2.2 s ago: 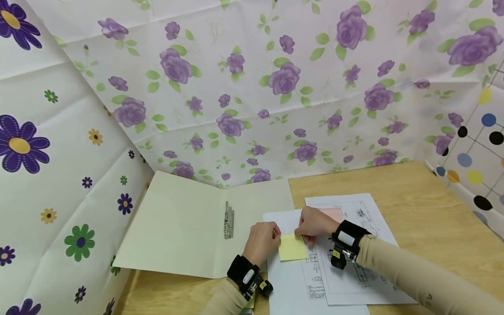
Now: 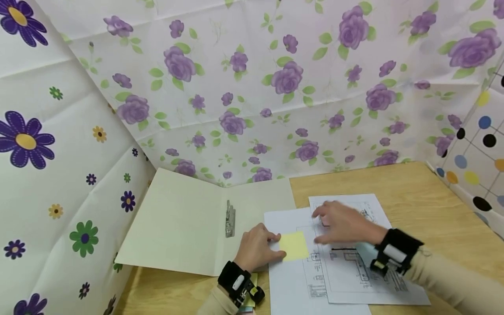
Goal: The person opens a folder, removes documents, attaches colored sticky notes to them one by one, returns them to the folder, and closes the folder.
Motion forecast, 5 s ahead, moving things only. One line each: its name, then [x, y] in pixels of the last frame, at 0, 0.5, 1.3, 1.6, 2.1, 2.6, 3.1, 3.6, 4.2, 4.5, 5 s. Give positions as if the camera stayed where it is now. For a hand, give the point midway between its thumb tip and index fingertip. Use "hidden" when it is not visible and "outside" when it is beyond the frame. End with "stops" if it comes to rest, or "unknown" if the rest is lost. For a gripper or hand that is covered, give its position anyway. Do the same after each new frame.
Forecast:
diagram sheet with pink and blue notes: [361, 248] [361, 248] [363, 242] [362, 238] [352, 229] [323, 246] [310, 257] stops
left hand: [279, 243] [280, 243] [279, 243] [279, 243] [277, 240] [260, 237] [260, 242] [266, 248] stops
right hand: [312, 227] [366, 202] [361, 210] [359, 206] [355, 199] [327, 213] [316, 225] [324, 226] [320, 222] [345, 210] [347, 216]

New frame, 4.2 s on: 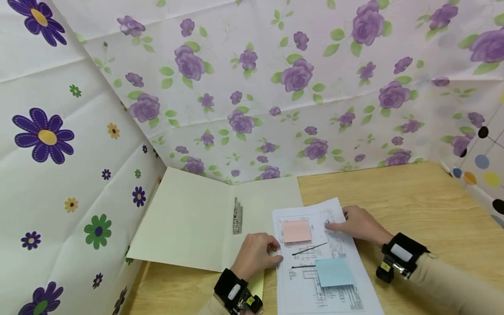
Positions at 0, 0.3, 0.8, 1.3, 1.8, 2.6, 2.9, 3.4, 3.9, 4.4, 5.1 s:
diagram sheet with pink and blue notes: [321, 257] [321, 258] [321, 258] [320, 256] [319, 255] [339, 231] [347, 227] [363, 223] [359, 220] [331, 217] [329, 219]
cream folder with metal clip: [228, 220] [228, 220] [228, 220] [228, 220] [228, 220] [228, 219] [229, 222] [255, 221] [275, 226] stops
left hand: [277, 250] [277, 248] [275, 248] [275, 251] [275, 254] [243, 245] [240, 253] [270, 257] [288, 263] [286, 263] [283, 266]
right hand: [328, 222] [355, 211] [357, 217] [334, 224] [321, 228] [341, 205] [350, 200] [368, 196] [363, 192] [335, 193] [331, 196]

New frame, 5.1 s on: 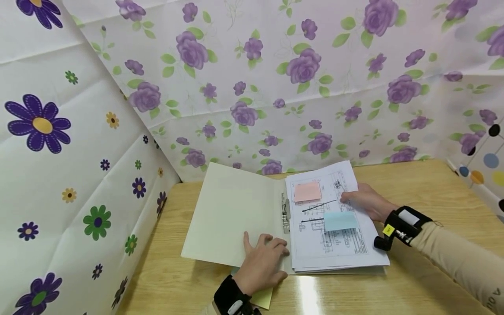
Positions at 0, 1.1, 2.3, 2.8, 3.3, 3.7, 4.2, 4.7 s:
diagram sheet with pink and blue notes: [332, 215] [328, 223] stops
right hand: [334, 193] [330, 197] [316, 183] [279, 188] [283, 195] [276, 193] [273, 209] [281, 226]

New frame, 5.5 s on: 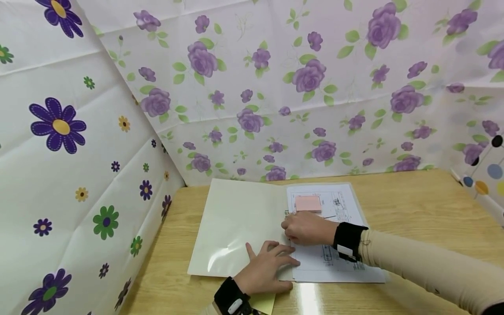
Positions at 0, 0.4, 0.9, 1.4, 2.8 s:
left hand: [292, 270] [292, 270] [292, 270] [287, 264] [212, 212]
right hand: [288, 236] [289, 240] [286, 236] [288, 236] [294, 225]

